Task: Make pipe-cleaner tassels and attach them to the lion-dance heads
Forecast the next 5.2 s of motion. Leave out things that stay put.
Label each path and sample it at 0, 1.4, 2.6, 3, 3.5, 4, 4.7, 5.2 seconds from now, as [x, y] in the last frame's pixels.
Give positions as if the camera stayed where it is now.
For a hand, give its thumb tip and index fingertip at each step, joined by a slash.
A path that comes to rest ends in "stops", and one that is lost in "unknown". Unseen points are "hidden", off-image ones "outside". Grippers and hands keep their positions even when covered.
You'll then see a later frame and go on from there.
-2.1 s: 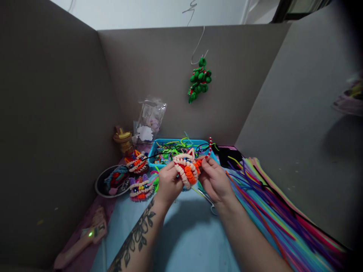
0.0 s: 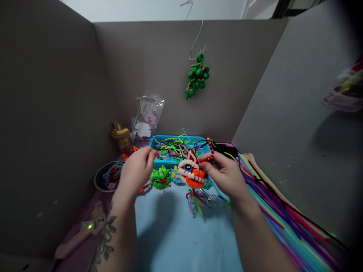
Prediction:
cream and orange lion head with tassel: [192, 173] [191, 177] [186, 163] [171, 168] [172, 146] [150, 146] [154, 158] [151, 158]
left hand: [156, 154]/[155, 159] [154, 153]/[154, 151] [164, 148]/[165, 145] [180, 137]/[183, 133] [172, 93]/[172, 96] [144, 93]/[143, 97] [146, 110]/[146, 111] [139, 103]/[140, 106]
right hand: [202, 163]/[199, 163] [199, 165]/[195, 166] [181, 147]/[184, 154] [169, 149]/[170, 154] [192, 152]/[186, 148] [148, 174]/[147, 172] [147, 180]/[144, 179] [145, 188]/[144, 183]

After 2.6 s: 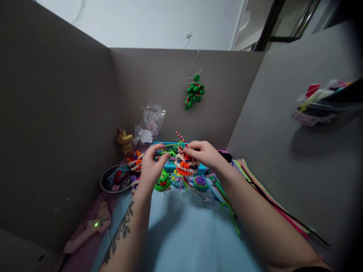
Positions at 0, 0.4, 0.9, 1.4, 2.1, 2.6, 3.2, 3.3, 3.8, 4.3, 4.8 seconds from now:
cream and orange lion head with tassel: [186, 164] [174, 167] [174, 149] [159, 148] [161, 158] [159, 157] [159, 162] [159, 163] [156, 165] [166, 171] [187, 152]
left hand: [168, 152]/[168, 149] [182, 142]/[184, 139] [177, 110]/[177, 112] [158, 110]/[155, 112] [159, 122]/[157, 122] [155, 118]/[154, 119] [155, 125]/[155, 126] [155, 126]/[155, 127] [162, 132]/[160, 130] [173, 137]/[175, 139] [146, 163]/[146, 161]
right hand: [182, 151]/[184, 157] [173, 152]/[173, 157] [191, 155]/[186, 152] [154, 173]/[153, 173] [154, 177]/[151, 178] [153, 184]/[150, 181] [152, 185]/[149, 185] [154, 182]/[149, 186] [176, 173]/[176, 161] [167, 145]/[165, 148] [181, 129]/[184, 133]

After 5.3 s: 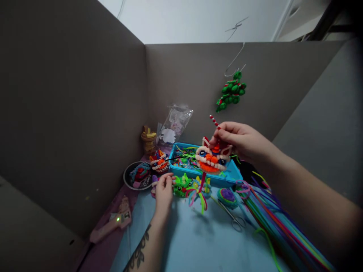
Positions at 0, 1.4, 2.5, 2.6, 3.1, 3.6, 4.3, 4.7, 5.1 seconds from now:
cream and orange lion head with tassel: [212, 159] [176, 166] stops
purple and teal pipe-cleaner head: [227, 197] [227, 197] [227, 197] [227, 197] [227, 197] [227, 193] [227, 205] [226, 205] [225, 204]
left hand: [172, 175]/[172, 175] [151, 175]/[149, 173] [187, 184]/[187, 183] [207, 196]/[208, 193] [225, 209]/[227, 208] [223, 208]/[222, 206] [224, 202]/[218, 195] [222, 200]/[218, 196] [221, 198]/[216, 194]
right hand: [216, 134]/[217, 138] [175, 153]/[178, 155] [218, 216]/[215, 221] [220, 215]/[216, 219] [235, 200]/[226, 191] [231, 201]/[227, 189] unknown

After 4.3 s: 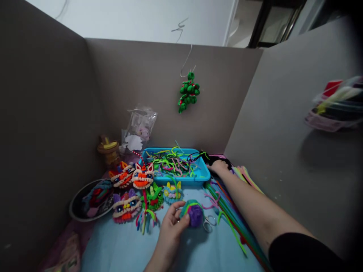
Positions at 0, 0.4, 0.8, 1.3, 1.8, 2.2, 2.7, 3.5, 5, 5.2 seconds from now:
purple and teal pipe-cleaner head: [193, 214] [191, 213] [190, 212] [192, 215] [168, 191] [172, 193] [185, 197] [143, 192] [154, 202] [157, 202]
bent dark green pipe cleaner: hidden hidden hidden hidden hidden hidden hidden hidden [190, 140] [193, 161]
left hand: [188, 213]/[185, 204] [186, 211]/[185, 204] [185, 209]/[184, 202] [186, 210]/[184, 203] [164, 199]/[157, 186] [168, 201]/[162, 188] [178, 202]/[176, 194] [132, 193]/[131, 182] [144, 197]/[144, 188] [145, 197]/[145, 188]

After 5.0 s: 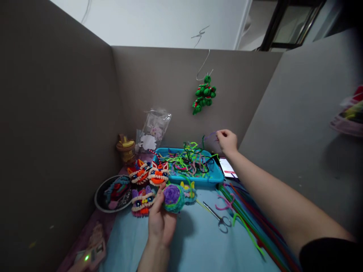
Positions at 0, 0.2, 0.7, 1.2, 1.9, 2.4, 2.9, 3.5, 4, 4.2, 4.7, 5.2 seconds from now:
purple and teal pipe-cleaner head: [173, 198] [176, 197] [180, 200] [180, 201] [202, 216] [209, 267] [207, 264] stops
long pink pipe cleaner: hidden hidden hidden hidden [222, 151] [223, 195] [191, 204] [180, 202] [167, 195] [167, 196] [176, 199] [189, 202]
bent dark green pipe cleaner: [204, 141] [207, 161] [210, 175] [214, 192] stops
left hand: [163, 192]/[163, 184] [165, 193]/[164, 184] [170, 193]/[170, 186] [170, 193]/[170, 186] [195, 209]/[193, 196] [209, 233]/[208, 223] [187, 199]/[188, 202] [181, 195]/[177, 198] [169, 191]/[166, 193] [169, 190]/[165, 193] [153, 186]/[154, 187] [159, 196]/[158, 200]
right hand: [214, 135]/[212, 137] [210, 141]/[212, 143] [206, 156]/[206, 154] [213, 183]/[208, 171] [221, 153]/[222, 158] [226, 192]/[226, 201] [194, 209]/[196, 214] [199, 219]/[198, 222] [202, 215]/[200, 218] [206, 218]/[204, 224] [209, 209]/[209, 214] [218, 202]/[218, 206]

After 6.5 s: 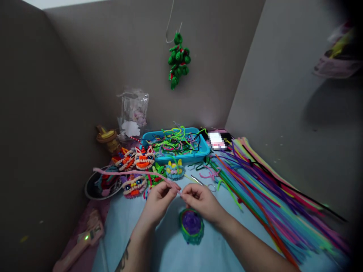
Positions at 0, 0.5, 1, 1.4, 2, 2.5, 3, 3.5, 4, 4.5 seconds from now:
long pink pipe cleaner: [139, 172] [93, 182] [103, 175] [100, 176] [105, 173] [100, 175] [110, 173] stops
small metal scissors: [198, 181] [198, 182] [193, 192] [198, 198] stops
bent lime green pipe cleaner: [229, 190] hidden hidden hidden [221, 184] [236, 173] hidden hidden hidden hidden
bunch of long multicolored pipe cleaners: [259, 190] [259, 190] [259, 190] [259, 190] [267, 191] [276, 190] [271, 189] [270, 187] [273, 185] [266, 189]
left hand: [177, 189]/[177, 190] [139, 180]/[138, 181] [135, 179]/[136, 182] [136, 179]/[137, 181] [134, 179]/[134, 180] [132, 180]/[132, 181] [135, 178]/[136, 180] stops
right hand: [181, 195]/[183, 200] [203, 184]/[203, 185] [198, 188]/[200, 190] [201, 183]/[201, 185] [229, 177]/[229, 181] [244, 183]/[237, 174] [222, 177]/[217, 175] [225, 165]/[223, 164] [228, 165]/[225, 161] [235, 170]/[234, 172]

